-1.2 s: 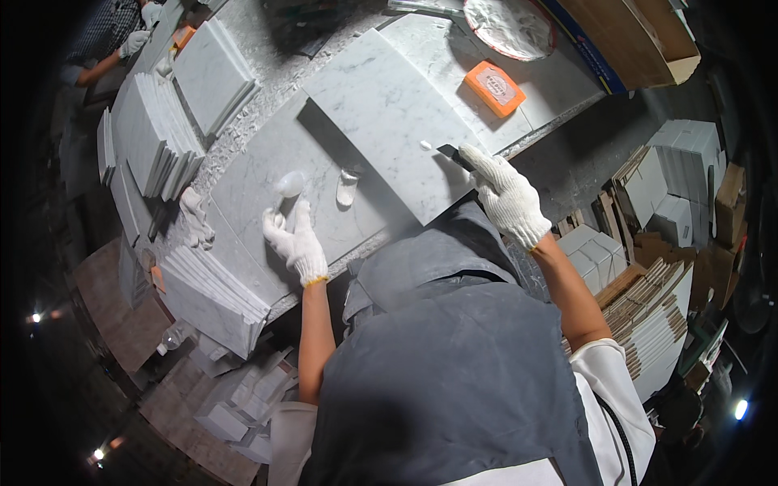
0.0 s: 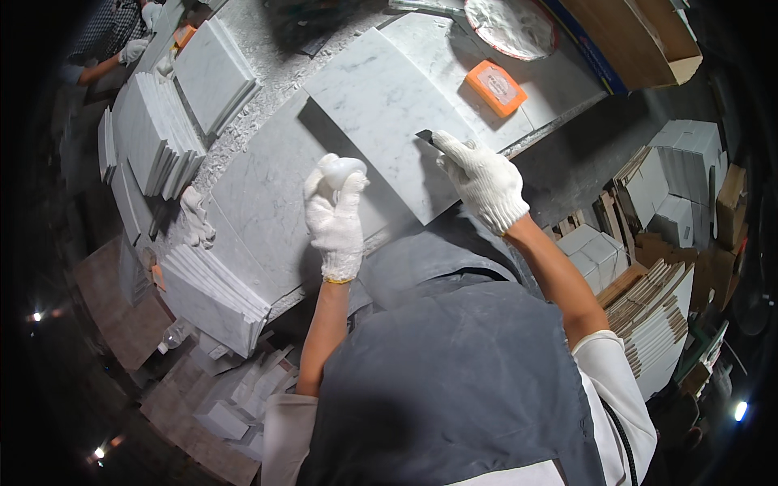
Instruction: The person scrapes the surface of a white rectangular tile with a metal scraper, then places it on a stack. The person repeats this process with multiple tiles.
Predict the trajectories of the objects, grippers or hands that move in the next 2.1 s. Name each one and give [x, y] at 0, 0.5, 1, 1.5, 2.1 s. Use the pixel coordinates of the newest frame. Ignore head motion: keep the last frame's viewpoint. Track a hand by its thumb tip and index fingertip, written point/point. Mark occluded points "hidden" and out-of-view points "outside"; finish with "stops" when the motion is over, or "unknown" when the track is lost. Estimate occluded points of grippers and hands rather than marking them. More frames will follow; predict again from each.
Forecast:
small metal scraper: [429, 137] [457, 156] [457, 148] stops
small translucent squeeze bottle: [346, 170] [379, 171] [394, 163] stops
left hand: [356, 177]/[328, 160] [376, 184]/[366, 154] [379, 183]/[379, 148] [382, 173]/[385, 153] [381, 179]/[377, 156]
right hand: [446, 164]/[435, 145] [468, 183]/[464, 157] [474, 175]/[463, 147] stops

